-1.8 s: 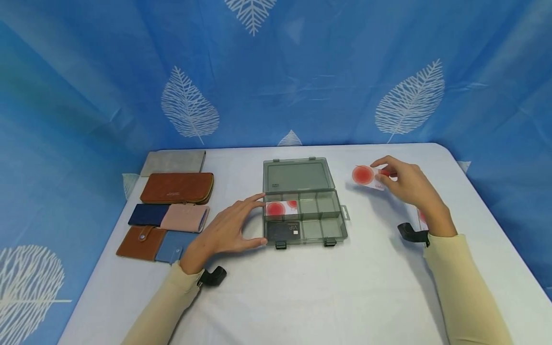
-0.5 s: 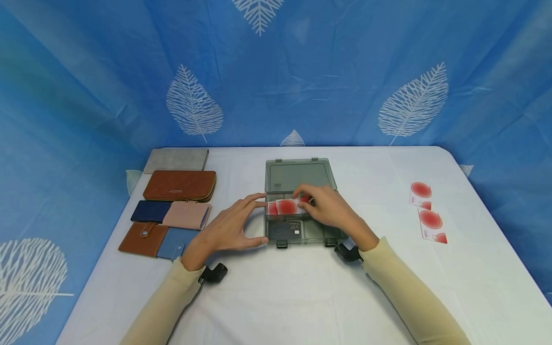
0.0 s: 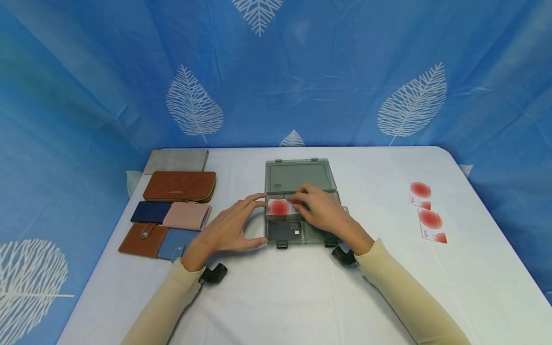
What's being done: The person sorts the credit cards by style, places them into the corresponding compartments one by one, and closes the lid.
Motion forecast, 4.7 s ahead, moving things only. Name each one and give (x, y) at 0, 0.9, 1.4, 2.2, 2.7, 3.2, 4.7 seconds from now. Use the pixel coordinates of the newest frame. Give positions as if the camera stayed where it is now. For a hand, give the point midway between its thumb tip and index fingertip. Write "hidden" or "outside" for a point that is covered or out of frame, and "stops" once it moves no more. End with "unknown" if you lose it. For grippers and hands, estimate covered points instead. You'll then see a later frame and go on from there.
white card with red circles: (421, 196) (421, 196) (421, 196) (421, 196) (421, 196) (421, 196) (382, 182)
right hand: (292, 205) (293, 204) (328, 185) (400, 176) (420, 185) (431, 194) (394, 177)

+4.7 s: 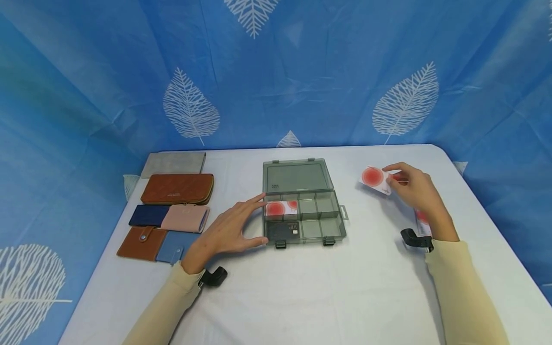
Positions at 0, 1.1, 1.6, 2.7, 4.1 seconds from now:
white card with red circles: (377, 180) (295, 203) (286, 206) stops
right hand: (389, 175) (300, 199) (294, 203) (305, 203) (434, 220)

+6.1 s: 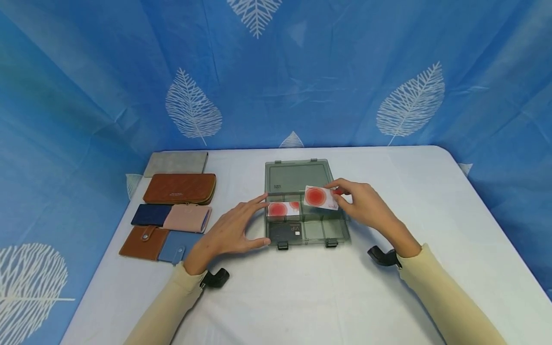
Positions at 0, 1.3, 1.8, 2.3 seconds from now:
white card with red circles: (321, 197) (283, 207) stops
left hand: (272, 222) (271, 221) (267, 183) (267, 170)
right hand: (333, 193) (293, 206) (300, 195) (334, 168)

